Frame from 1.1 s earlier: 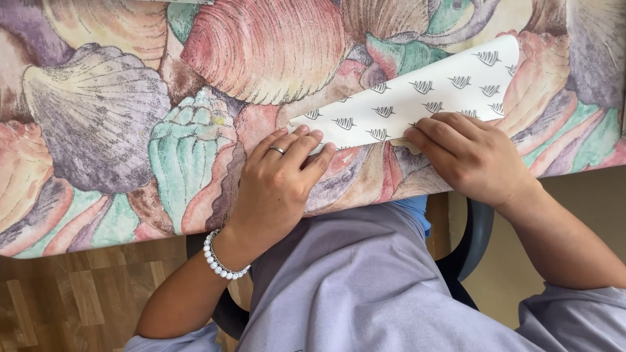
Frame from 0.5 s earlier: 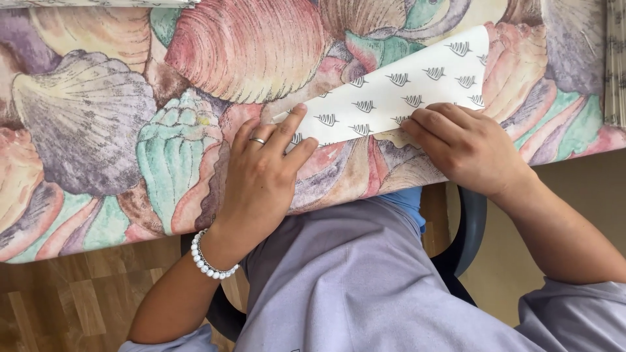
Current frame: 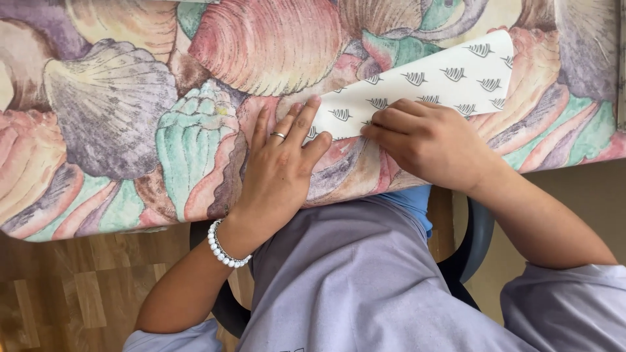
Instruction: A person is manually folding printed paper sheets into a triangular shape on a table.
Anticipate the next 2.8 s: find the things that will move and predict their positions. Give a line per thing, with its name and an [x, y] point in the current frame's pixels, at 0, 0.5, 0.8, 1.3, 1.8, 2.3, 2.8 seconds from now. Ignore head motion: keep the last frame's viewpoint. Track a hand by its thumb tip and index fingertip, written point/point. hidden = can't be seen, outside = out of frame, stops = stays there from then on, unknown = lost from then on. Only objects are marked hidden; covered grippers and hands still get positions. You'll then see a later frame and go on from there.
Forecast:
left hand: [310, 144]/[324, 140] [314, 146]/[326, 136] [309, 147]/[328, 135] [317, 149]/[348, 127] [332, 141]/[346, 132] [332, 136]/[347, 128] [319, 144]/[373, 122]
right hand: [378, 132]/[365, 130] [344, 125]/[333, 104] [372, 96]/[357, 83] [414, 118]/[413, 119] [465, 113]/[442, 115] [376, 119]/[371, 72] [462, 60]/[492, 55]

